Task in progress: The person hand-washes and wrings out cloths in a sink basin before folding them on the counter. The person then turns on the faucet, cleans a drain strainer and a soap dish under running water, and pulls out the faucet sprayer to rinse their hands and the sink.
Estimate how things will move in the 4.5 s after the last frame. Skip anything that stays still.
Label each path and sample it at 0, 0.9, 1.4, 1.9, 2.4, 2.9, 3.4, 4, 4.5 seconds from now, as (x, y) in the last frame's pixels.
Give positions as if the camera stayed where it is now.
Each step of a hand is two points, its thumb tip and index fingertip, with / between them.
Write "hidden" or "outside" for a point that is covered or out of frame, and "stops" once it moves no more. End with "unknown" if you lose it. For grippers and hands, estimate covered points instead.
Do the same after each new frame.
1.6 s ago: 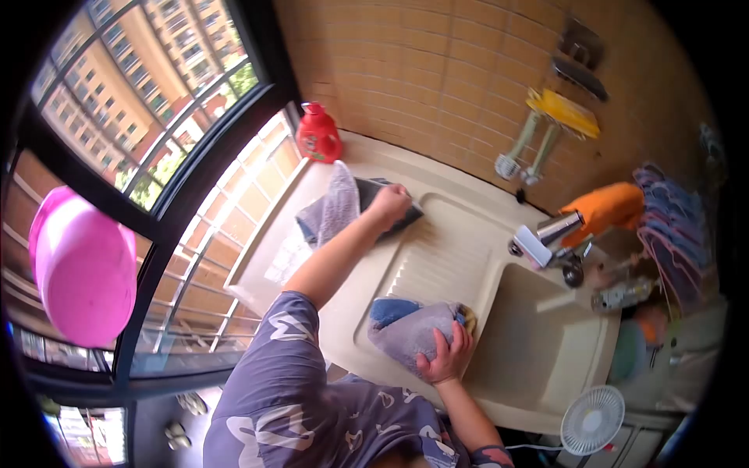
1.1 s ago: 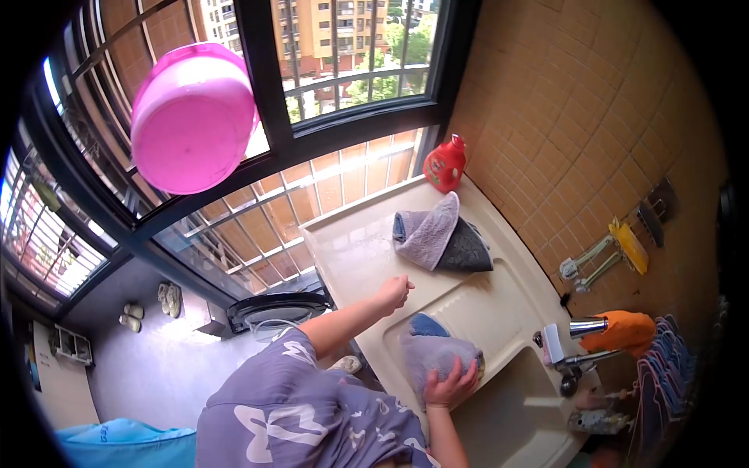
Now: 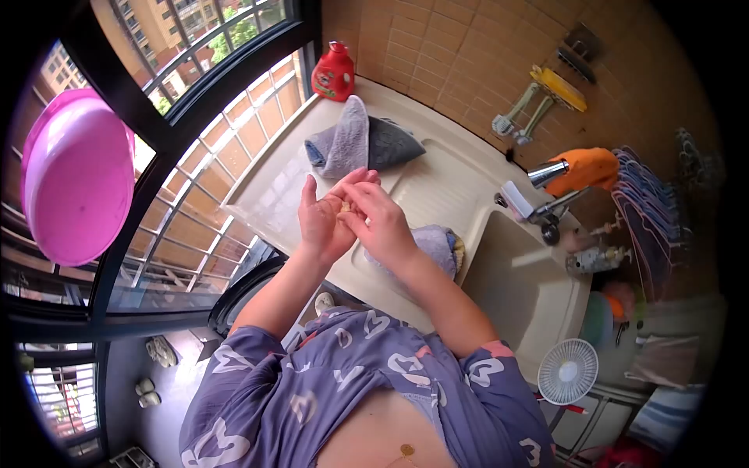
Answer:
chrome faucet with sprayer head: (548, 173) (548, 173) (548, 173) (548, 173) (548, 173) (548, 173) (586, 253) stops
left hand: (310, 176)/(362, 171) (189, 312)/(209, 287) (144, 370)/(147, 350) (141, 356)/(146, 339) (207, 235)/(222, 242) (514, 182)/(508, 172) (588, 232)/(577, 235) (524, 269)/(526, 278) (506, 269)/(509, 276)
right hand: (347, 213)/(347, 190) (234, 165)/(227, 171) unknown

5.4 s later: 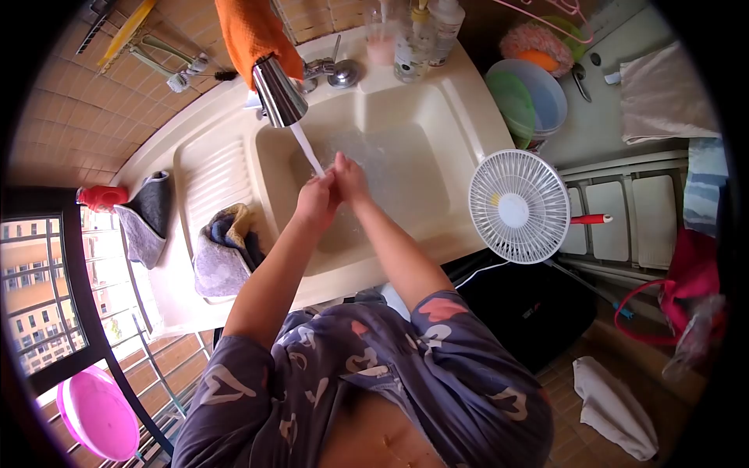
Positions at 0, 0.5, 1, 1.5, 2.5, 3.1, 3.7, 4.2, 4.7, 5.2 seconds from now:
left hand: (331, 169)/(343, 165) (321, 187)/(317, 179) (323, 185)/(316, 179) (288, 198)/(283, 180) (290, 200)/(282, 186) stops
right hand: (331, 157)/(331, 163) (322, 186)/(316, 185) (323, 192)/(319, 185) (359, 192)/(356, 189) (367, 197)/(372, 194) (370, 188)/(371, 185) (373, 172)/(375, 164) (372, 167)/(385, 158) (375, 176)/(382, 172) (384, 192)/(385, 194)

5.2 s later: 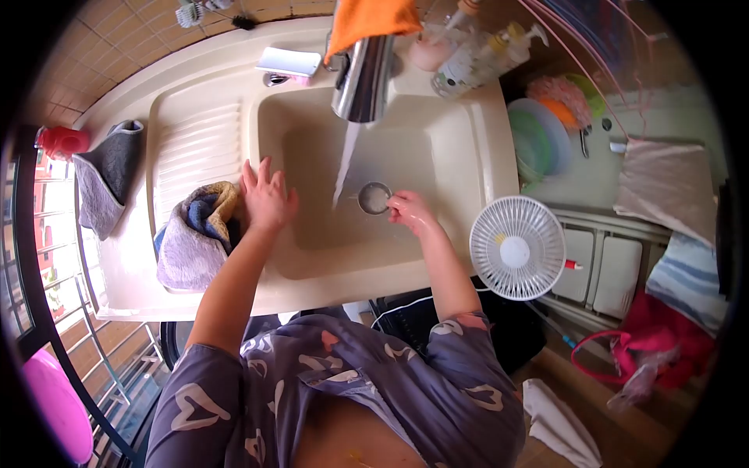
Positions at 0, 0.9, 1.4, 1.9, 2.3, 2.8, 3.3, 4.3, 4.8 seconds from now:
round metal drain strainer: (374, 198) (310, 220) (344, 181) (338, 188) (314, 215) (340, 206) (343, 191) (334, 204) (329, 210)
white and pink scrub brush: (288, 62) (288, 62) (288, 62) (288, 62) (288, 62) (275, 62) (270, 69) (323, 190) (323, 180)
left hand: (291, 191)/(281, 173) (280, 212)/(299, 214) (320, 164)/(343, 168) (326, 181)/(344, 180) (294, 199)/(308, 199) (320, 195)/(335, 192) (324, 182)/(340, 183) (324, 193)/(337, 188) (320, 193)/(334, 189)
right hand: (388, 201)/(388, 203) (327, 229)/(335, 230) (351, 233)/(354, 226) (338, 198)/(344, 182) (286, 119)/(295, 97) (282, 82)/(282, 57) (274, 77)/(269, 63) (314, 212)/(317, 185) (313, 194)/(320, 171)

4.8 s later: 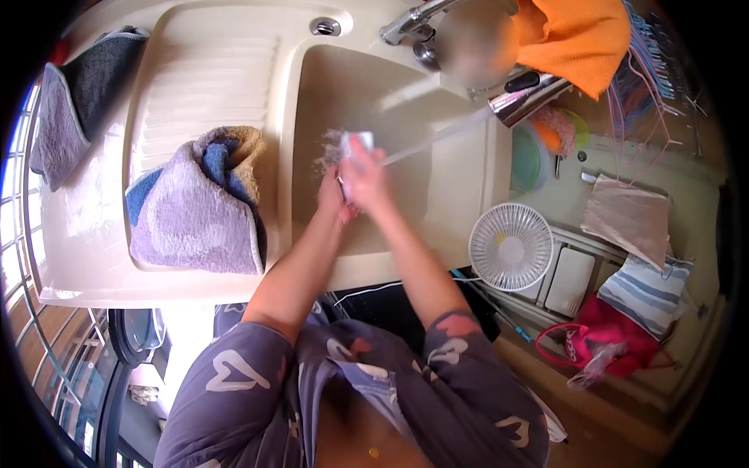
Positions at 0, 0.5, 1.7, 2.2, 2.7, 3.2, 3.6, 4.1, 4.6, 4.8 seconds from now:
round metal drain strainer: (343, 185) hidden hidden (358, 172) (342, 159) (343, 161) (344, 163) (345, 165) (345, 174) (347, 168)
white and pink scrub brush: (357, 152) (352, 143) (359, 149) (367, 153) (365, 166) (347, 147) (338, 159) (395, 181) (363, 175) (368, 180)
left hand: (336, 165)/(352, 163) (342, 168)/(356, 164) (336, 152)/(357, 156) (349, 149)/(356, 152) (319, 148)/(344, 141) (335, 152)/(354, 150) (333, 153)/(349, 152) (325, 146)/(342, 154) (333, 153)/(362, 160) (332, 146)/(356, 150)
right hand: (345, 165)/(355, 142) (341, 157)/(346, 134) (347, 161)/(354, 141) (351, 137)/(345, 140) (378, 155)/(374, 142) (339, 142)/(340, 129) (331, 165)/(338, 142) (404, 163)/(388, 159) (359, 186)/(361, 160) (361, 192)/(358, 167)

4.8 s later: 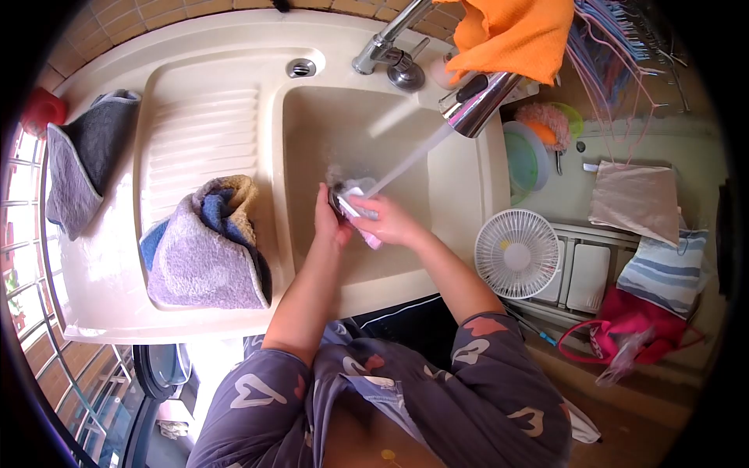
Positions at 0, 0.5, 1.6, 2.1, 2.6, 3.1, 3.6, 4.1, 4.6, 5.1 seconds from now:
round metal drain strainer: (337, 201) (348, 207) (347, 203) (258, 86) (204, 105) (156, 128) stops
white and pink scrub brush: (360, 209) (360, 211) (400, 166) (289, 59) stops
thin wire brush with black bristles: (281, 5) (281, 5) (281, 5) (281, 5) (281, 5) (233, 38) (352, 188) (366, 186) stops
left hand: (323, 182)/(347, 182) (338, 190)/(348, 190) (350, 197)/(342, 194) (275, 72)/(256, 61) outside outside (379, 243)/(389, 235) (302, 199)/(295, 167) (295, 197)/(294, 183) (299, 196)/(295, 190)
right hand: (356, 222)/(350, 198) (365, 222)/(353, 214) (402, 187)/(406, 156) (348, 85)/(353, 66) (349, 203)/(340, 201) (380, 229)/(376, 228) (401, 247)/(408, 222) (419, 183)/(416, 185) (371, 183)/(372, 186) (368, 177)/(370, 179)

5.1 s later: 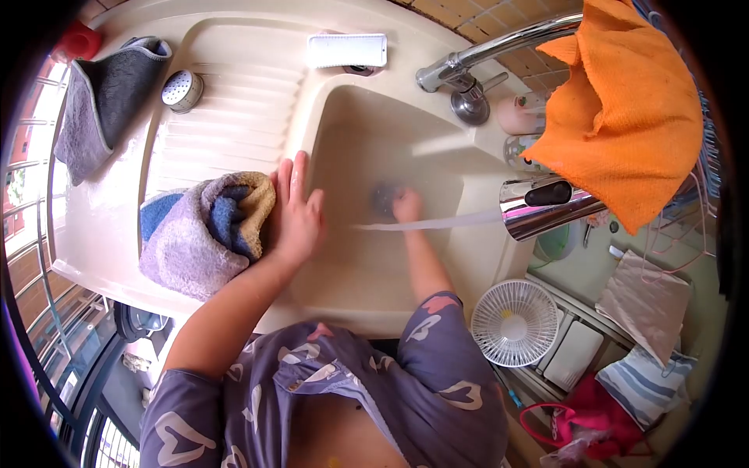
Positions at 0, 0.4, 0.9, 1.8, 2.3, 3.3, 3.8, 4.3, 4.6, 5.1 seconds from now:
right hand: (397, 195)/(398, 196) (397, 196)/(397, 197) (390, 200)/(388, 197) (396, 194)/(393, 195) (483, 249)/(481, 250) (447, 217)/(449, 218) (406, 220)/(407, 223) (430, 255)/(422, 246) (381, 210)/(381, 212) (386, 201)/(387, 201)

